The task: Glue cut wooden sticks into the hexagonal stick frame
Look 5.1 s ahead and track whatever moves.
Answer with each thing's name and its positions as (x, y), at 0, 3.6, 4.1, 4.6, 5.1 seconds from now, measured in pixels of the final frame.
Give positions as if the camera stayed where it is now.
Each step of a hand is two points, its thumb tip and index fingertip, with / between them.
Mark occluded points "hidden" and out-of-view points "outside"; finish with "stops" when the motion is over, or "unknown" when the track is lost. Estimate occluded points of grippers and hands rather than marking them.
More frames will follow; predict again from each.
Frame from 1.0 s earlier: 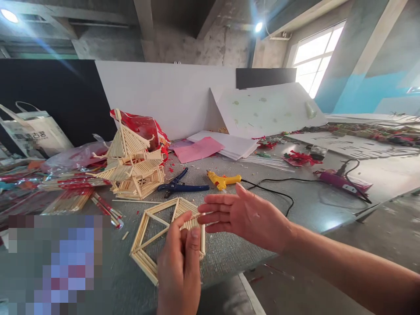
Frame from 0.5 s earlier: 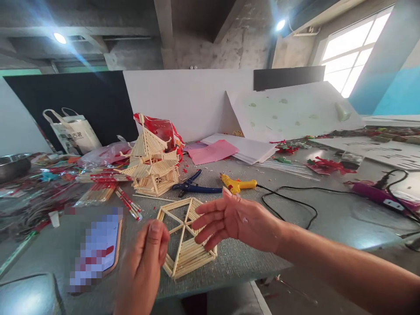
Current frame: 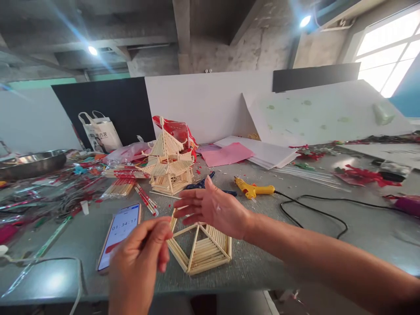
right hand: (206, 178)/(179, 199) (216, 189)/(215, 191) (202, 175)/(200, 175) (199, 177)/(197, 177) (216, 169)/(219, 163)

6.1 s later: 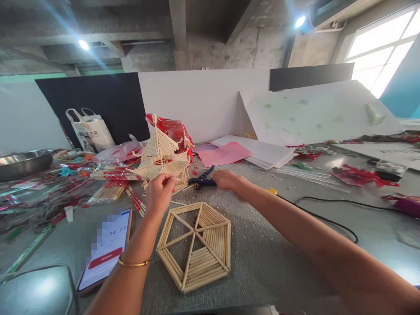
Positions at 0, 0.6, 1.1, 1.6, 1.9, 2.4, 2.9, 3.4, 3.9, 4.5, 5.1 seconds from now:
left hand: (174, 178)/(175, 181) (170, 183)/(171, 182) (179, 193)/(182, 190) (188, 196)/(191, 198) (202, 219)/(201, 220) (207, 240)/(206, 241) (204, 242)/(204, 242) (178, 183)/(177, 184) stops
right hand: (215, 183)/(213, 184) (188, 179)/(187, 179) (202, 190)/(198, 191) (197, 189)/(197, 193) (211, 169)/(210, 175) (209, 172)/(209, 179) (209, 174)/(208, 179) (189, 188)/(189, 189) (200, 232)/(198, 237) (199, 244)/(199, 251) (198, 247)/(199, 250)

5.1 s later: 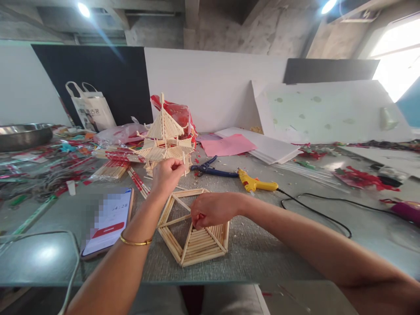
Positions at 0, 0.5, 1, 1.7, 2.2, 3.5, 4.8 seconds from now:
left hand: (185, 167)/(183, 167) (185, 169)/(184, 171) (186, 169)/(184, 171) (182, 173)/(182, 174) (182, 173)/(182, 175) (181, 172)/(182, 174) (181, 175)/(181, 177)
right hand: (199, 229)/(199, 231) (199, 230)/(199, 231) (199, 229)/(199, 231) (199, 228)/(197, 231) (199, 228)/(198, 232) (200, 220)/(198, 224) (199, 225)/(197, 227)

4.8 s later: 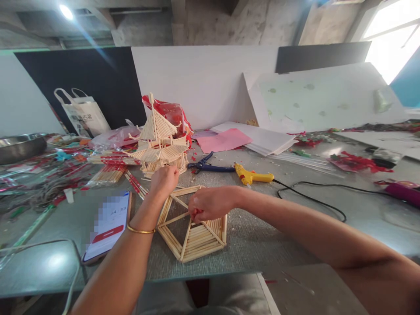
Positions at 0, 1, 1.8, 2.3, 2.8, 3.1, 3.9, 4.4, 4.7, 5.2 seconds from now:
yellow hot glue gun: (249, 176) (249, 176) (249, 176) (249, 176) (247, 175) (248, 159) (233, 183) (231, 186) stops
small cut wooden stick piece: hidden hidden (211, 179) (207, 177) (204, 175) (203, 173) (195, 167) (198, 168) stops
left hand: (177, 174)/(177, 176) (176, 179)/(177, 181) (210, 184)/(212, 182) (211, 185)/(211, 185) (203, 173)/(202, 173) (203, 173)/(201, 172) (194, 166)/(192, 168) stops
right hand: (196, 222)/(196, 224) (197, 225)/(196, 229) (209, 181)/(214, 177) (230, 172)/(225, 171) (255, 183)/(251, 178) (257, 169)/(250, 161) (234, 182)/(234, 182) (233, 185)/(234, 186) stops

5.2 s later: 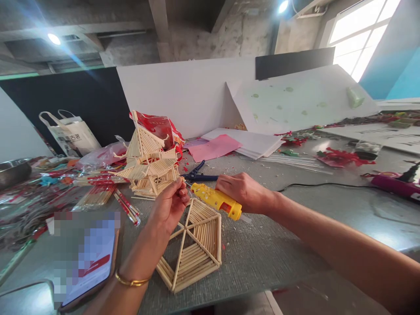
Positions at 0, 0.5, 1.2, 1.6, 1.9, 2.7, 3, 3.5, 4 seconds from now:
yellow hot glue gun: (217, 199) (217, 200) (222, 192) (223, 194) (222, 196) (224, 175) (229, 173) (227, 177) (227, 178)
left hand: (183, 180)/(181, 183) (183, 180)/(181, 184) (188, 182)/(186, 186) (186, 186)/(186, 186) (186, 185)/(186, 185) (186, 185)/(184, 186) (193, 235)/(190, 238) (188, 239)/(188, 246) (188, 241)/(188, 247)
right hand: (221, 195)/(225, 197) (220, 195)/(225, 198) (223, 191)/(228, 192) (225, 194)/(232, 196) (225, 196)/(232, 197) (233, 180)/(234, 180) (237, 177)/(237, 176) (233, 180)/(235, 180) (231, 182)/(234, 181)

